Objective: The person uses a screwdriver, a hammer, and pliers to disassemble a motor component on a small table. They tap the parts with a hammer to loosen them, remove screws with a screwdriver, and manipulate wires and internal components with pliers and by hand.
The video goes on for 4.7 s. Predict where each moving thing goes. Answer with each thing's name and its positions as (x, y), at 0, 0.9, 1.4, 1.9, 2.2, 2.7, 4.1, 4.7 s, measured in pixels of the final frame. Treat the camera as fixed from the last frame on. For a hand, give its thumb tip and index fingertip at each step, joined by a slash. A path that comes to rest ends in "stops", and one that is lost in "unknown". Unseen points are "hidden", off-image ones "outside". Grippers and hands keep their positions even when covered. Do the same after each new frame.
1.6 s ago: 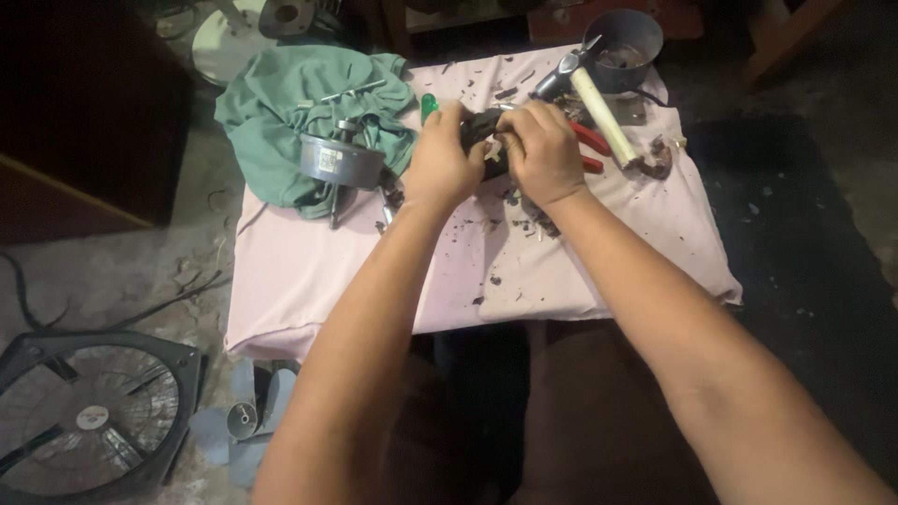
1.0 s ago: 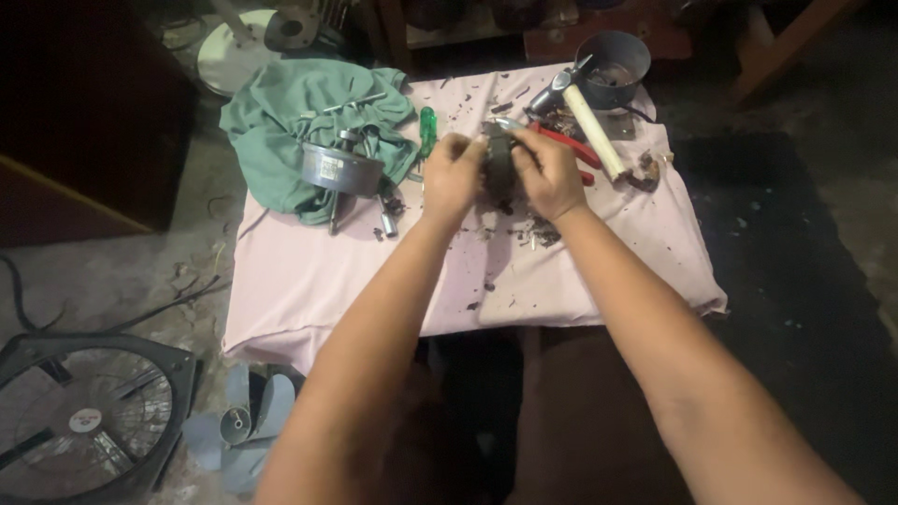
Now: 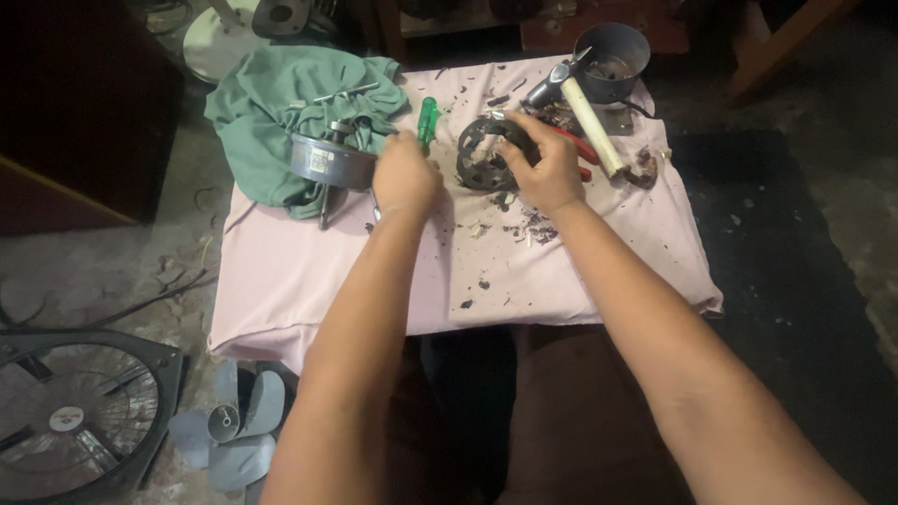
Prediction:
black ring-shaped motor stator: (494, 154) (491, 158) (492, 156) (492, 157) (492, 159) (479, 141) stops
green-handled screwdriver: (425, 129) (461, 133) (448, 106) (437, 104) (434, 120) (417, 134) (422, 140) (425, 146)
left hand: (430, 162)/(414, 150) (469, 202)/(446, 158) (440, 149)/(438, 134) (462, 132)/(458, 117) (465, 136)/(465, 125) (454, 123)/(454, 114) (444, 142)/(450, 132) (449, 135)/(448, 131)
right hand: (499, 146)/(507, 115) (501, 150)/(507, 117) (499, 148)/(505, 117) (500, 149)/(505, 116) (498, 149)/(503, 118) (488, 123)/(493, 99) stops

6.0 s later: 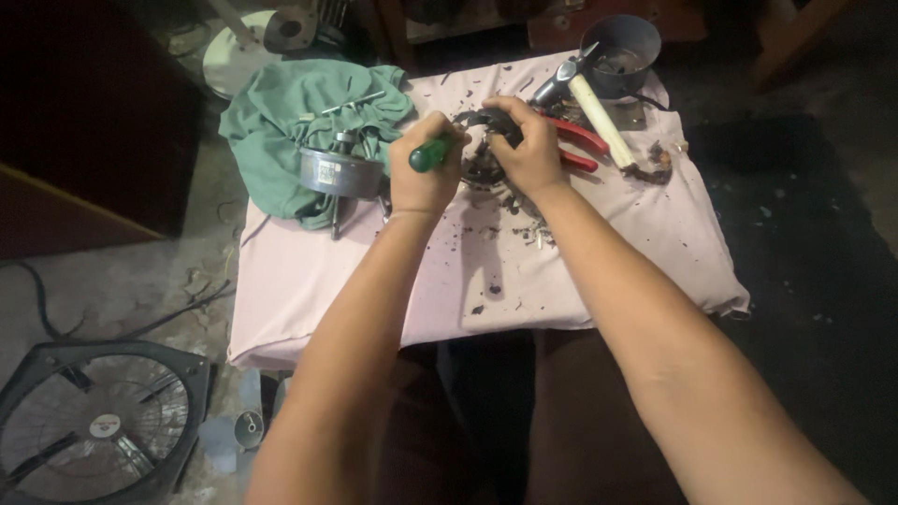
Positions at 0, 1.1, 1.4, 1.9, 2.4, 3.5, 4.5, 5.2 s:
green-handled screwdriver: (432, 153) (427, 129) (447, 154) (383, 138) (409, 140) (414, 128) (442, 142) (478, 165)
left hand: (466, 136)/(452, 139) (468, 115)/(461, 83) (472, 118)/(470, 99) (439, 122)/(446, 119) (471, 156)/(460, 152) (448, 137)/(448, 122) (479, 119)/(470, 94) (492, 151)/(497, 128)

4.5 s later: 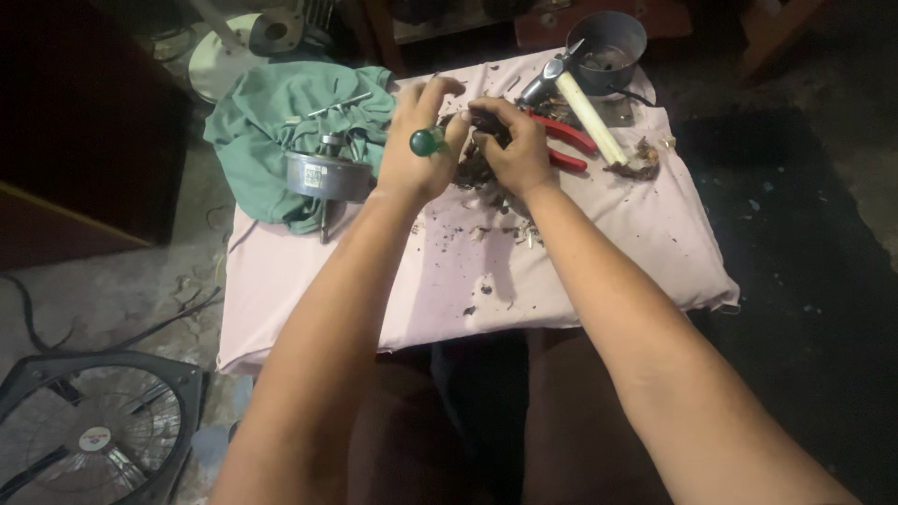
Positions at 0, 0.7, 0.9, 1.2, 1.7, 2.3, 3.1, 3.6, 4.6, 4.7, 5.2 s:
black ring-shaped motor stator: (478, 146) (471, 132) (472, 130) (471, 128) (467, 130) (475, 138) (453, 156) (436, 157) (487, 134) stops
green-handled screwdriver: (429, 142) (467, 164) (463, 161) (465, 161) (472, 150) (481, 165) (377, 146) (392, 192) (440, 112) (446, 108) (461, 103)
hammer with cream handle: (582, 108) (582, 108) (582, 108) (565, 87) (599, 63) (591, 227) (589, 126) (618, 137) stops
left hand: (466, 118)/(456, 93) (479, 150)/(484, 127) (477, 149)/(483, 128) (473, 153)/(479, 126) (469, 149)/(480, 97) (491, 163)/(493, 113) (401, 158)/(414, 155) (406, 170)/(418, 168) (462, 124)/(475, 141) (467, 125)/(478, 136) (463, 144)/(464, 143)
right hand: (478, 135)/(471, 102) (473, 128)/(470, 101) (471, 137)/(465, 100) (558, 91)/(569, 62) (584, 90)/(598, 82) (567, 238)/(587, 222) (596, 149)/(598, 128) (434, 190)/(430, 111) (483, 178)/(476, 102) (478, 182)/(476, 105) (484, 176)/(485, 102)

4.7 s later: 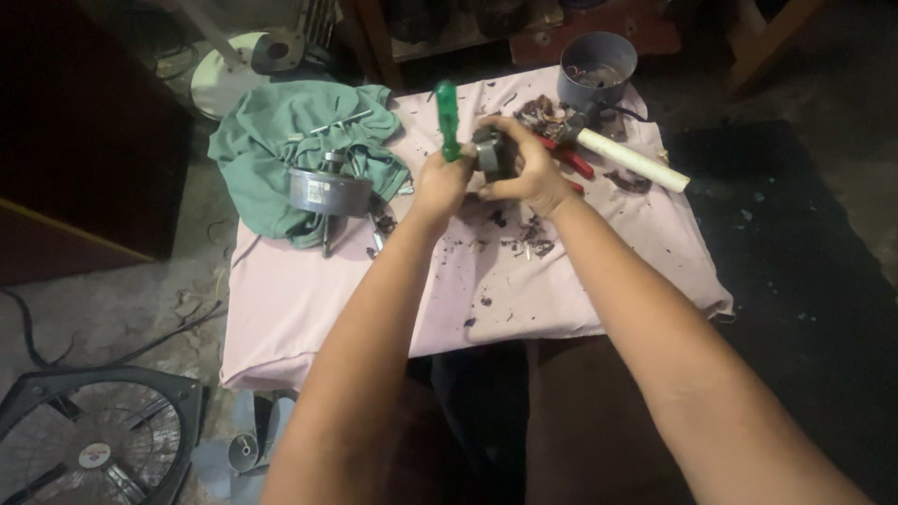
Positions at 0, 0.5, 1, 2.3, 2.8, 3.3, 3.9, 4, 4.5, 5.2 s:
black ring-shaped motor stator: (492, 154) (495, 154) (477, 175) (490, 155) (492, 156) (485, 162) (487, 160) (488, 159) (496, 156) (500, 158)
green-handled screwdriver: (449, 128) (464, 123) (459, 111) (430, 154) (446, 177) (435, 185) (467, 221) (465, 221) (463, 204) (487, 203)
left hand: (470, 144)/(481, 154) (466, 162)/(467, 160) (465, 134)/(452, 129) (461, 157)/(462, 141) (456, 175)/(471, 159) (452, 173)/(459, 159) (467, 197)/(483, 172) (472, 193)/(471, 179) (487, 164)/(482, 115) (500, 181)/(500, 135)
right hand: (483, 199)/(480, 125) (488, 194)/(488, 122) (473, 169)/(486, 144) (490, 144)/(502, 129) (490, 147)/(503, 128) (483, 153)/(496, 131) (488, 160)/(495, 132) (488, 161)/(494, 133) (488, 161)/(494, 128) (502, 169)/(500, 124)

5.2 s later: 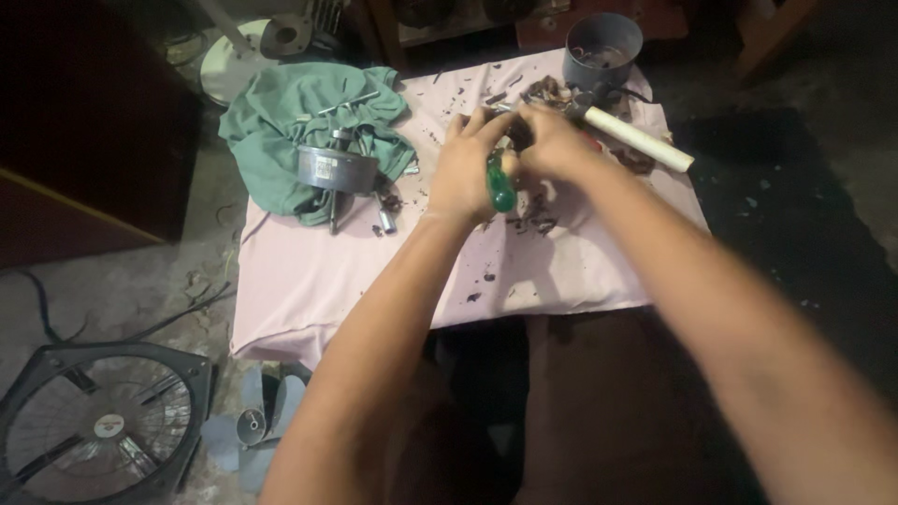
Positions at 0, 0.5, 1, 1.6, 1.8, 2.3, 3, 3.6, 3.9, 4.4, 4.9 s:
black ring-shaped motor stator: (511, 137) (510, 144) (512, 144) (517, 145) (519, 151) (504, 152) (495, 150) (504, 156) stops
green-handled screwdriver: (498, 181) (498, 183) (501, 183) (502, 167) (482, 172) (477, 183) (423, 163) (482, 133) (484, 135) (488, 146) (490, 143)
hammer with cream handle: (626, 133) (598, 119) (599, 270) (596, 231) (628, 136) (636, 140) stops
left hand: (511, 158)/(512, 113) (508, 162)/(510, 125) (509, 162)/(511, 124) (513, 153)/(499, 115) (509, 161)/(502, 123) (501, 160)/(497, 126) (458, 143)/(454, 127) (485, 148)/(483, 126) (477, 156)/(482, 128) (471, 163)/(483, 132) (470, 163)/(480, 130)
right hand: (512, 151)/(511, 106) (593, 137)/(609, 130) (587, 257)/(605, 229) (584, 232)/(602, 219) (606, 148)/(609, 126) (510, 155)/(493, 106) (502, 148)/(492, 111) (504, 141)/(497, 113) (500, 146)/(493, 113) (518, 152)/(490, 125) (527, 143)/(485, 125)

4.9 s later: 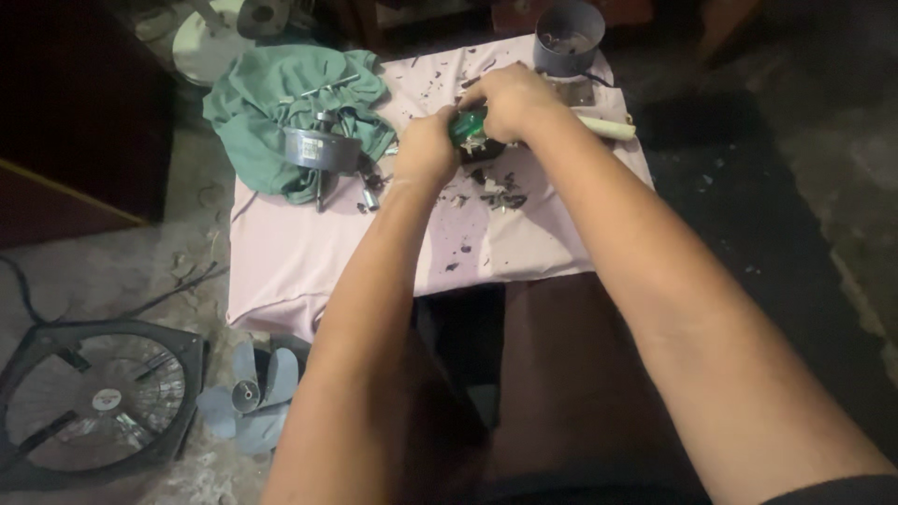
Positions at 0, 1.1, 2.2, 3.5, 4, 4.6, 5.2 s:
green-handled screwdriver: (467, 125) (456, 125) (432, 111) (445, 94) (448, 81) (461, 73) (451, 65)
hammer with cream handle: (598, 125) (598, 125) (598, 125) (568, 124) (571, 121) (569, 25) (559, 19)
left hand: (449, 144)/(457, 112) (451, 157)/(448, 118) (476, 89)/(467, 103) (483, 80)/(469, 89) (487, 78)/(471, 84) (494, 79)/(478, 85) (487, 60)/(476, 74)
right hand: (500, 125)/(462, 108) (490, 132)/(489, 94) (482, 124)/(482, 107) (569, 145)/(565, 125) (569, 142)/(567, 122) (544, 8)/(539, 29) (542, 11)/(538, 5)

